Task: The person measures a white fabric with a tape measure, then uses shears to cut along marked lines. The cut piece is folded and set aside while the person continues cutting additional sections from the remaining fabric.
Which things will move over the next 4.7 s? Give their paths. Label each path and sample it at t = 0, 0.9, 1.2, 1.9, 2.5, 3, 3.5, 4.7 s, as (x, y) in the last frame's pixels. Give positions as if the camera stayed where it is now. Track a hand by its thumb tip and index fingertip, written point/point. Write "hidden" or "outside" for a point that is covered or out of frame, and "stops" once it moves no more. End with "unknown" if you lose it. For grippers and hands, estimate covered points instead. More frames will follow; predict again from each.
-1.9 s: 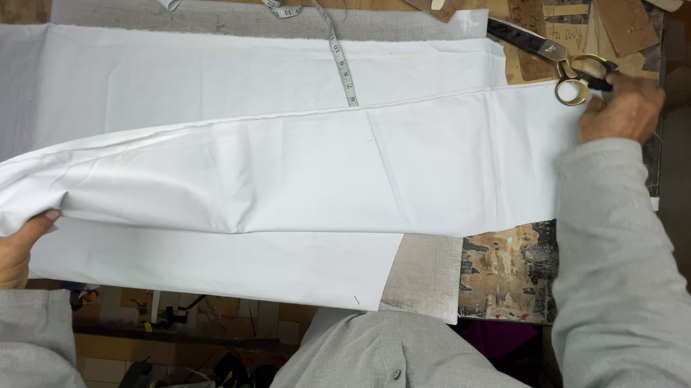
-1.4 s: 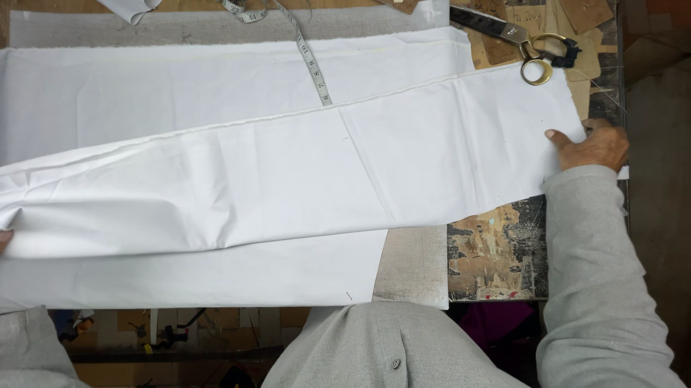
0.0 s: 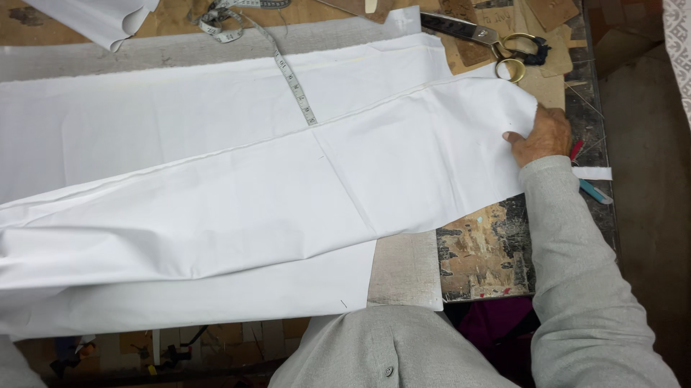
long narrow white fabric piece: (275, 199) (396, 172) (371, 173) (296, 193) (233, 189) (169, 190) hidden hidden
left hand: (38, 274)/(23, 253) (172, 205)/(136, 155) (171, 222)/(157, 201) (158, 225)/(150, 207) (156, 226)/(147, 208) (152, 226)/(149, 209) (158, 219)/(153, 205) (215, 226)/(203, 210)

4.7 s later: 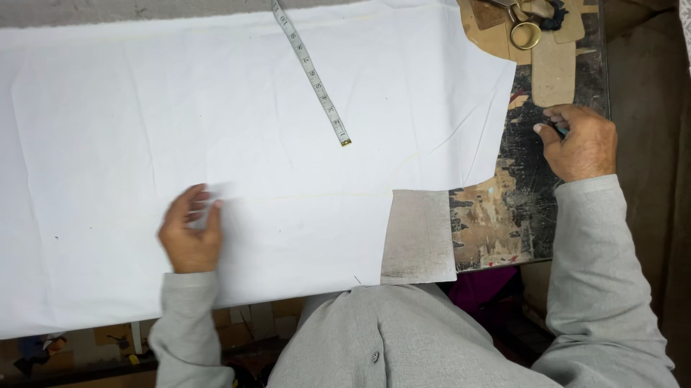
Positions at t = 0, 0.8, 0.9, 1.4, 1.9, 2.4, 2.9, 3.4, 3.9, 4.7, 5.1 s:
brass-handled tailor's shears: (516, 11) (533, 29) (536, 30) (533, 31) (578, 54) (609, 170) (614, 169) (585, 164) (574, 161) stops
left hand: (221, 204)/(206, 187) (481, 202)/(487, 185) (487, 195)/(485, 178) (486, 188)/(488, 172) (482, 191)/(483, 181) (483, 186)/(486, 177) (481, 184)/(481, 173) (486, 185)/(490, 173) stops
right hand: (537, 124)/(550, 111) (524, 44)/(530, 21) (528, 40)/(535, 18) (525, 37)/(541, 15) (582, 88)/(582, 87) (640, 190)/(650, 187) (629, 186)/(643, 190) (597, 185)/(607, 183) (587, 189)/(592, 182) (576, 186)/(589, 181) (577, 185)/(600, 179)

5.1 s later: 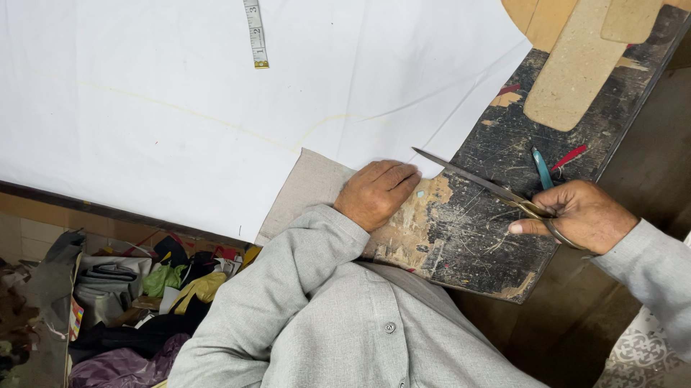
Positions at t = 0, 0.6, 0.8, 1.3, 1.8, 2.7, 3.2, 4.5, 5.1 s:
brass-handled tailor's shears: (513, 198) (488, 187) (487, 186) (488, 186) (472, 175) (457, 164) (456, 157) (430, 123) (415, 96)
left hand: (406, 183)/(415, 172) (406, 185)/(414, 175) (406, 183)/(413, 174) (406, 184)/(414, 176) (407, 188)/(414, 180) (406, 190)/(412, 180) (406, 193)/(411, 183) (405, 192)/(411, 182) (404, 189)/(404, 183)
right hand: (510, 229)/(539, 233) (493, 222)/(517, 221) (489, 219)/(508, 217) (493, 220)/(510, 221) (485, 214)/(503, 209) (469, 202)/(493, 198) (467, 194)/(491, 193) (455, 158)/(490, 145) (459, 121)/(481, 99)

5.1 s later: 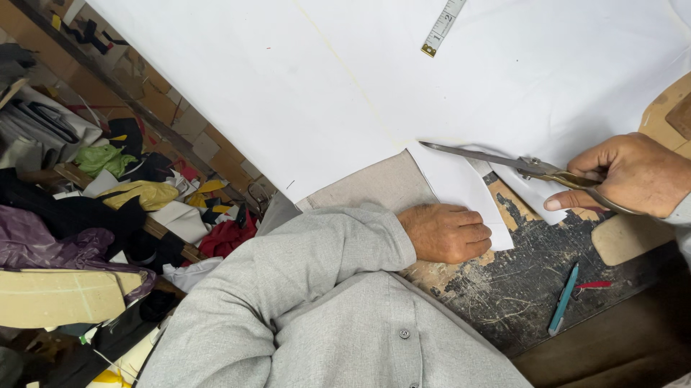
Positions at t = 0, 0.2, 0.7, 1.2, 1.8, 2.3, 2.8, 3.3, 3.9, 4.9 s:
brass-handled tailor's shears: (529, 168) (531, 165) (520, 144) (512, 136) (507, 128) (510, 132) (476, 218) (445, 267) (451, 253) (420, 212)
left hand: (475, 241)/(480, 236) (475, 239)/(478, 236) (477, 239)/(478, 236) (475, 237)/(467, 237) (474, 237)/(468, 237) (470, 247)/(471, 245) (378, 176)/(384, 146) (387, 162)/(394, 150) (385, 174)/(381, 154) (373, 158)/(350, 139)
right hand: (557, 214)/(588, 209) (559, 211)/(588, 204) (558, 187)/(587, 173) (553, 174)/(583, 155) (554, 163)/(580, 141) (548, 174)/(581, 155) (473, 263)/(499, 263) (433, 298)/(441, 314) (437, 285)/(451, 300) (411, 245)/(421, 259)

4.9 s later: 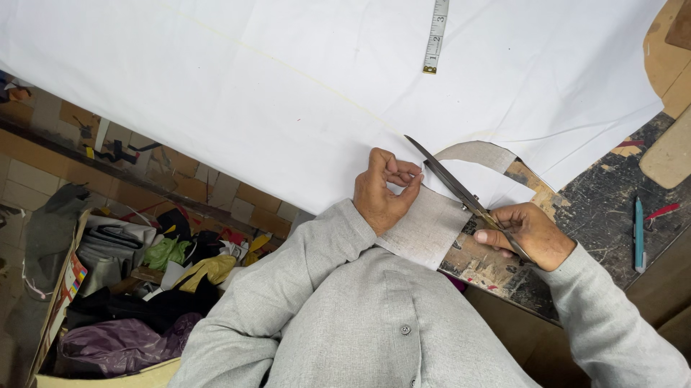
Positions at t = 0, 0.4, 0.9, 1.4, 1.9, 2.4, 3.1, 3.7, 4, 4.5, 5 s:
brass-handled tailor's shears: (473, 205) (465, 195) (465, 194) (464, 195) (463, 193) (464, 192) (442, 178) (443, 172) (426, 157) (425, 153) (406, 137)
left hand: (418, 176)/(395, 168) (417, 176)/(392, 170) (416, 175)/(391, 172) (416, 176)/(392, 173) (416, 178)/(392, 174) (417, 180)/(396, 176) (417, 184)/(395, 191) (418, 184)/(401, 190) (419, 185)/(396, 191) stops
right hand: (476, 236)/(490, 245) (468, 226)/(482, 236) (465, 225)/(482, 235) (468, 229)/(484, 236) (464, 228)/(478, 234) (464, 229)/(482, 232) (441, 219)/(474, 223) (443, 214)/(474, 220) (429, 199)/(461, 203) (428, 195)/(461, 199) (411, 178)/(439, 180)

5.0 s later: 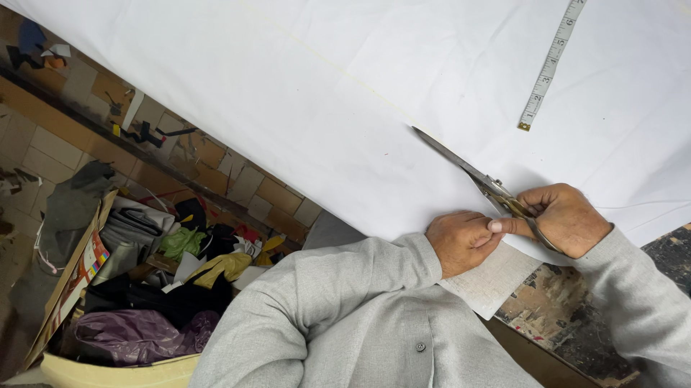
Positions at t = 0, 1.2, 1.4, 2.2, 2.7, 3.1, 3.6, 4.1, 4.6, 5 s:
brass-handled tailor's shears: (491, 188) (470, 167) (471, 167) (447, 149) (448, 145) (418, 129) (419, 128) (389, 107) (387, 105) (364, 89)
left hand: (501, 233)/(477, 243) (389, 187)/(331, 107) (389, 186)/(330, 108) (388, 188)/(325, 105) (291, 105)/(191, 24) (292, 102)/(195, 27) (291, 103)/(199, 31) (284, 102)/(191, 27) (210, 53)/outside (207, 54)/outside
right hand: (494, 229)/(521, 235) (470, 212)/(495, 213) (468, 210)/(500, 215) (447, 194)/(471, 194) (446, 187)/(478, 190) (417, 177)/(446, 171) (415, 171)/(448, 175) (389, 152)/(420, 155) (384, 149)/(417, 154) (364, 132)/(394, 133)

